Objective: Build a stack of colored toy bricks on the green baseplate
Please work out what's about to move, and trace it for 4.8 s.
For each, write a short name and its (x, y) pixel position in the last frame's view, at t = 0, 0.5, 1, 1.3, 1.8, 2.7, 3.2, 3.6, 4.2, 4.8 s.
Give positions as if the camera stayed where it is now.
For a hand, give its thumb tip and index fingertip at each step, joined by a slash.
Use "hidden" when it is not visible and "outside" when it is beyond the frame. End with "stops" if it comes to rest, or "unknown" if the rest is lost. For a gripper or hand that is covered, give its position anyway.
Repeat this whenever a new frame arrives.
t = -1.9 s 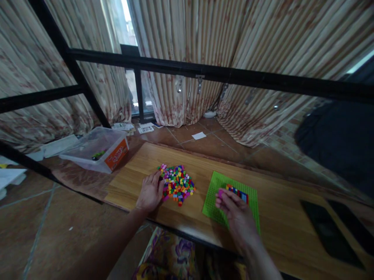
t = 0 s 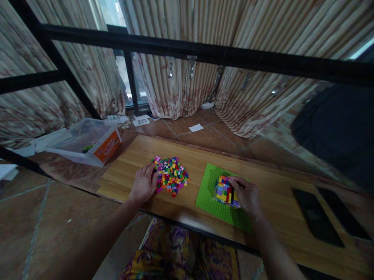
magenta toy brick: hidden hidden (158, 192) (158, 192) (160, 191) (158, 188) (158, 189) (159, 190) (226, 186) (227, 181)
left hand: (157, 174)/(157, 165) (157, 174)/(157, 166) (149, 171)/(153, 165) stops
right hand: (229, 179)/(227, 180) (227, 180)/(225, 180) (188, 195)/(183, 193) (160, 193)/(157, 193) (161, 191)/(161, 192) (158, 190)/(158, 189) (159, 190)/(161, 191) (158, 191)/(160, 191) (227, 188)/(225, 186) (229, 180)/(227, 181)

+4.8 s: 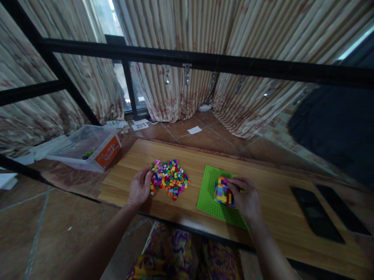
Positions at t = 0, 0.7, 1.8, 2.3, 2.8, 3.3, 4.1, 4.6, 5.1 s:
left hand: (150, 173)/(152, 169) (150, 174)/(152, 169) (151, 174)/(153, 170) (151, 174)/(153, 170) (149, 174)/(153, 170) (141, 172)/(146, 167) (146, 173)/(150, 168) (150, 173)/(153, 168) (150, 173)/(153, 169)
right hand: (228, 181)/(227, 181) (228, 176)/(225, 178) (226, 177)/(223, 180) (229, 176)/(224, 179) (193, 198)/(191, 195) (173, 199)/(179, 199) (157, 192)/(154, 190) (161, 195)/(158, 195) (186, 192)/(182, 190)

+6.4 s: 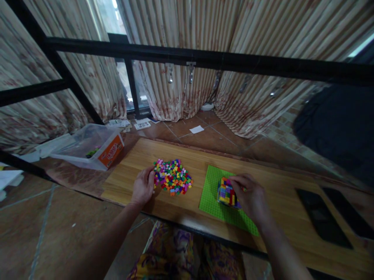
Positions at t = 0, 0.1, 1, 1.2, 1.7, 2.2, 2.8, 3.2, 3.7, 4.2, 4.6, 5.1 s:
left hand: (153, 172)/(155, 169) (153, 172)/(155, 169) (154, 173)/(155, 168) (154, 173)/(155, 168) (153, 173)/(156, 168) (152, 172)/(155, 168) (152, 173)/(155, 168) (152, 173)/(155, 168) (180, 211)/(180, 213) (178, 207)/(178, 216) (173, 194)/(173, 199) (166, 189)/(168, 186)
right hand: (232, 181)/(228, 180) (230, 179)/(224, 178) (227, 181)/(223, 173) (227, 182)/(222, 175) (237, 180)/(234, 173) (194, 202)/(190, 194) (179, 169)/(178, 168) (177, 171)/(175, 172) (180, 210)/(179, 206) (182, 210)/(182, 209) (186, 183)/(182, 181) (176, 165)/(173, 165)

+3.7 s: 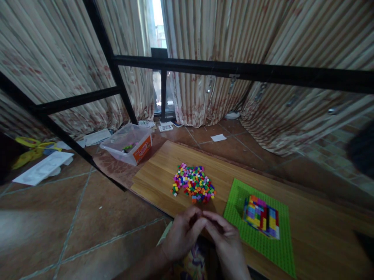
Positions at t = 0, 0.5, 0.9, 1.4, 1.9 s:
small dark toy brick: hidden hidden hidden (199, 169) (199, 216)
left hand: (204, 219)/(203, 221) (202, 214)/(200, 224) (195, 199)/(194, 205) (190, 193)/(192, 190) (200, 215)/(197, 226)
right hand: (204, 219)/(202, 214) (206, 219)/(204, 217) (210, 191)/(205, 188) (200, 171)/(197, 170) (201, 218)/(198, 217)

